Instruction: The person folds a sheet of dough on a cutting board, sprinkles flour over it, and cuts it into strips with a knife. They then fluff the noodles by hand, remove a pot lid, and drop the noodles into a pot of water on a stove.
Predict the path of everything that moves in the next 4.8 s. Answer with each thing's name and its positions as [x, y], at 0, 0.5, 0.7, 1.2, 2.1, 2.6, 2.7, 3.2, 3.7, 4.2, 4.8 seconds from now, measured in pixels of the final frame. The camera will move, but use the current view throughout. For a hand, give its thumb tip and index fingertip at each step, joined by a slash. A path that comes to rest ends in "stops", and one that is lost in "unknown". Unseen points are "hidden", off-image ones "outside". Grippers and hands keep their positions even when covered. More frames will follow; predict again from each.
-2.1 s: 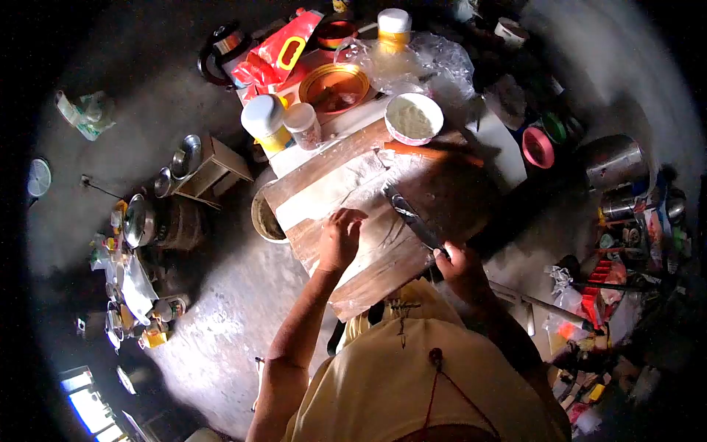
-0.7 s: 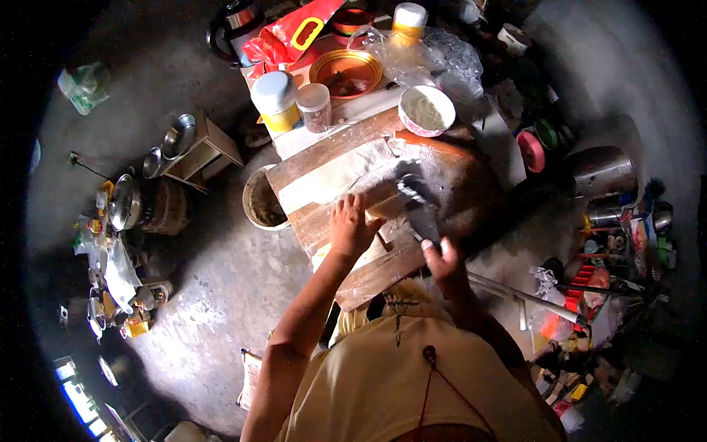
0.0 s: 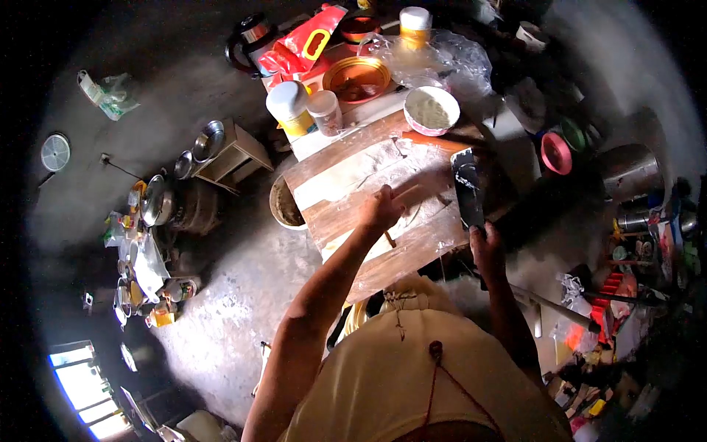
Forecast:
dark metal cleaver: [467, 190] [465, 193] [464, 197] [452, 203] [438, 211] [431, 207] [431, 206] [429, 206] [421, 194] [423, 206] [417, 194]
folded dough sheet: [381, 227] [365, 245] [357, 248] [363, 244] [407, 222] [405, 218] [405, 217] [396, 219] stops
left hand: [403, 201]/[391, 204] [376, 227]/[378, 223] [343, 251]/[342, 242] [372, 239]/[351, 222] [408, 246]/[407, 199] [422, 225]/[426, 203] [421, 222]/[424, 202] [415, 221]/[418, 207] [411, 224]/[416, 206] stops
right hand: [475, 227]/[476, 231] [469, 232]/[471, 234] [471, 234]/[474, 237] [462, 242]/[465, 245] [461, 244]/[462, 235] [454, 241]/[455, 231] [454, 239]/[456, 230] [452, 242]/[455, 232] [442, 225]/[447, 225] [444, 240]/[450, 236] [438, 224]/[443, 218]

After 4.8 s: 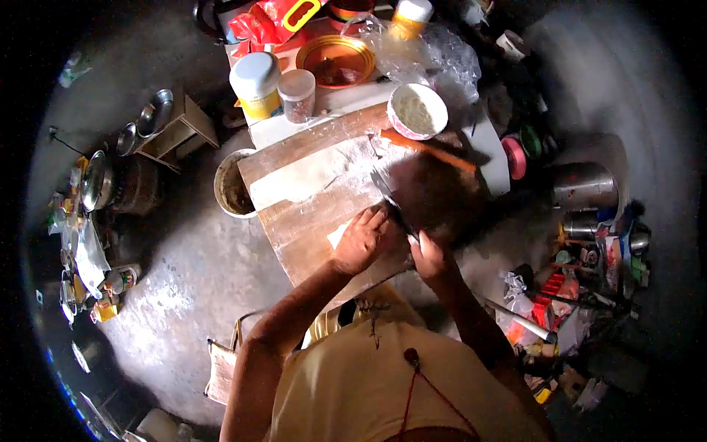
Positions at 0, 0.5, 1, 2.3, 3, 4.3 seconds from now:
dark metal cleaver: [392, 202] [393, 222] [376, 200] [379, 229] [427, 193] [437, 200]
left hand: [384, 236]/[390, 218] [379, 241]/[387, 223] [379, 244]/[384, 224] [363, 248]/[366, 230] [383, 229]/[373, 197] [388, 194]/[381, 192]
right hand: [413, 237]/[417, 231] [411, 255]/[415, 250] [395, 236]/[403, 231] [397, 265]/[401, 249] [449, 227]/[458, 212] [449, 245]/[448, 248]

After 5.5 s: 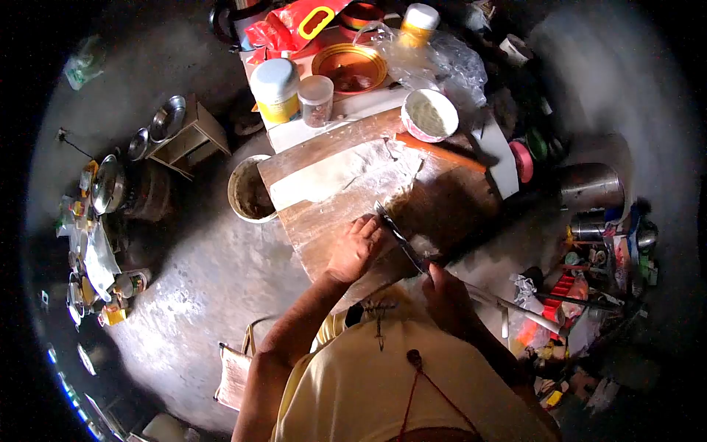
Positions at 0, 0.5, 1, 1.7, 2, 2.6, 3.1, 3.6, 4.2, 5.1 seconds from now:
dark metal cleaver: [400, 236] [392, 228] [373, 211] [378, 234] [383, 239] [357, 214] [370, 243] [364, 246] [343, 222] [454, 214]
folded dough sheet: [377, 232] [373, 235] [376, 231] [375, 233] [373, 236] [377, 229] [376, 231] [380, 230] [378, 226] [381, 217]
left hand: [377, 242]/[379, 229] [372, 250]/[375, 233] [374, 249]/[378, 230] [368, 255]/[370, 237] [365, 258]/[367, 240] [363, 260]/[365, 241] [358, 262]/[359, 244] [354, 267]/[355, 250] [352, 271]/[351, 251] [356, 253]/[336, 234]
right hand: [427, 279]/[429, 270] [415, 266]/[419, 256] [396, 252]/[400, 239] [401, 272]/[405, 257] [413, 281]/[416, 266] [384, 262]/[390, 247] [392, 278]/[396, 260] [382, 285]/[386, 267] [366, 268]/[372, 245] [457, 245]/[462, 231]

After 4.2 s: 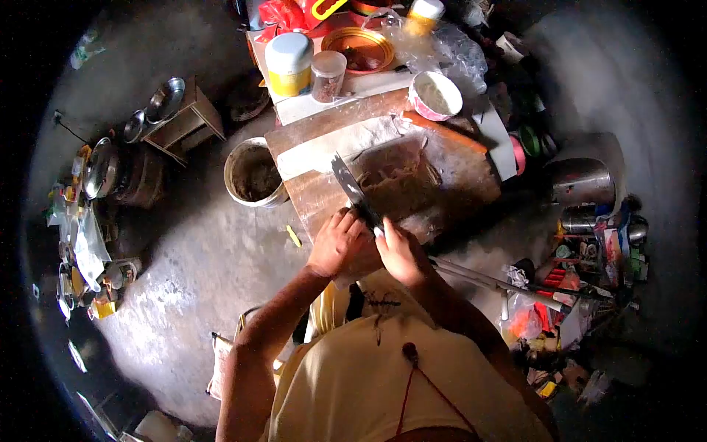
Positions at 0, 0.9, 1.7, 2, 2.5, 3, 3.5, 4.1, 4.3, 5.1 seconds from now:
dark metal cleaver: [353, 191] [461, 187] [470, 163] [441, 200] [422, 182] [399, 188] [360, 193] [352, 174] [409, 174] [447, 193]
folded dough sheet: [384, 200] [386, 192] [429, 156] stops
folded dough sheet: [334, 147] [334, 147] [334, 147] [334, 147] [340, 154] [343, 195] [339, 192] [347, 204] [348, 203] [367, 167]
left hand: [362, 241]/[361, 220] [367, 221]/[345, 205] [405, 166]/[397, 150] [331, 168]/[314, 138] [326, 159]/[305, 158] [330, 214]/[326, 191] [338, 202]/[326, 182] [338, 210]/[328, 196] [342, 214]/[341, 203] [379, 162]/[358, 146]
right hand: [376, 238]/[382, 215] [465, 217]/[469, 204] [487, 196]/[487, 187] [471, 222]/[472, 201] [446, 222]/[446, 210] [429, 221]/[430, 211] [399, 221]/[400, 204] [388, 209]/[391, 204] [430, 214]/[432, 217] [459, 241]/[459, 231]

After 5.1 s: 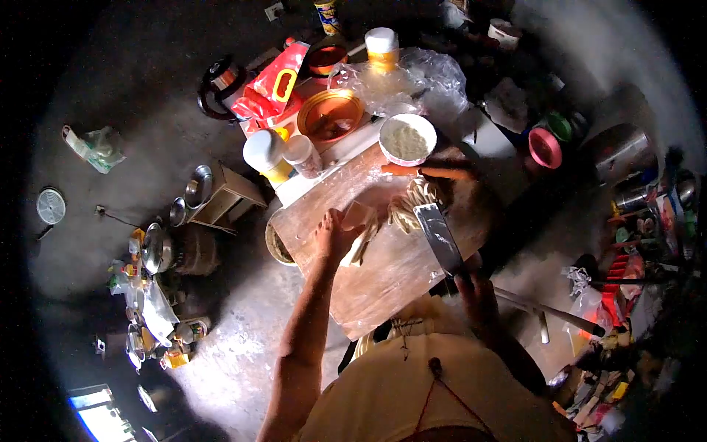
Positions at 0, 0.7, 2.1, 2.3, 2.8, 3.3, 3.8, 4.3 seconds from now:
dark metal cleaver: [440, 238] [414, 252] [380, 245] [354, 229] [367, 244] [360, 245] [347, 241] [373, 264]
folded dough sheet: [359, 231] [372, 274] [357, 261] [359, 262] [356, 259] [359, 259] stops
left hand: [364, 226]/[344, 216] [371, 262]/[371, 254] [377, 263]/[375, 247] [380, 261]/[376, 246] [374, 266]/[370, 253] [375, 272]/[371, 257] [374, 275]/[369, 259] [371, 281]/[361, 264]
right hand: [459, 284]/[460, 273] [438, 278]/[445, 267] [414, 264]/[416, 257] [393, 251]/[391, 240] [404, 266]/[404, 254] [395, 268]/[396, 256] [382, 264]/[384, 258] [401, 283]/[400, 272]

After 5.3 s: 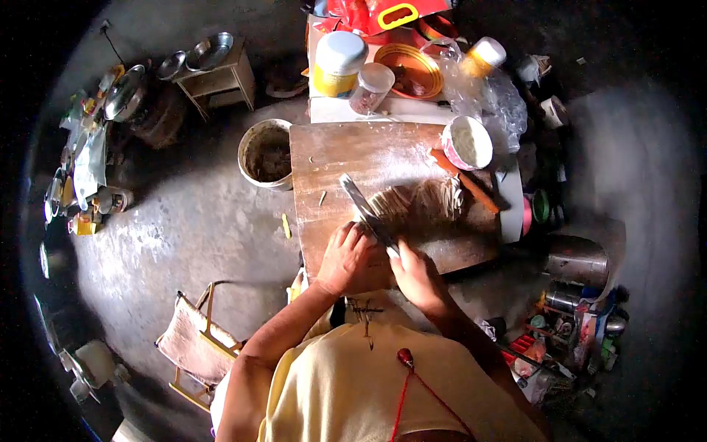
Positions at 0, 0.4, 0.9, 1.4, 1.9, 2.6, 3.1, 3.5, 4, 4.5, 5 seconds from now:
dark metal cleaver: [366, 211] [366, 221] [362, 235] [337, 207] [344, 219] [363, 257] [339, 237] [344, 243] [401, 228] [432, 254] [427, 250]
left hand: [366, 254]/[368, 236] [361, 255]/[361, 238] [357, 259]/[358, 241] [357, 262]/[357, 248] [350, 265]/[351, 246] [339, 268]/[343, 246] [340, 270]/[345, 254] [334, 268]/[338, 253] [333, 234]/[338, 224] [315, 242]/[317, 239] [217, 262]/[216, 254]
right hand: [393, 255]/[395, 246] [395, 261]/[399, 256] [389, 271]/[392, 262] [371, 251]/[373, 241] [374, 259]/[378, 256] [389, 288]/[390, 281] [369, 280]/[371, 270] [369, 283]/[375, 267] [408, 269]/[409, 266] [457, 274]/[462, 246] [443, 252]/[443, 235]

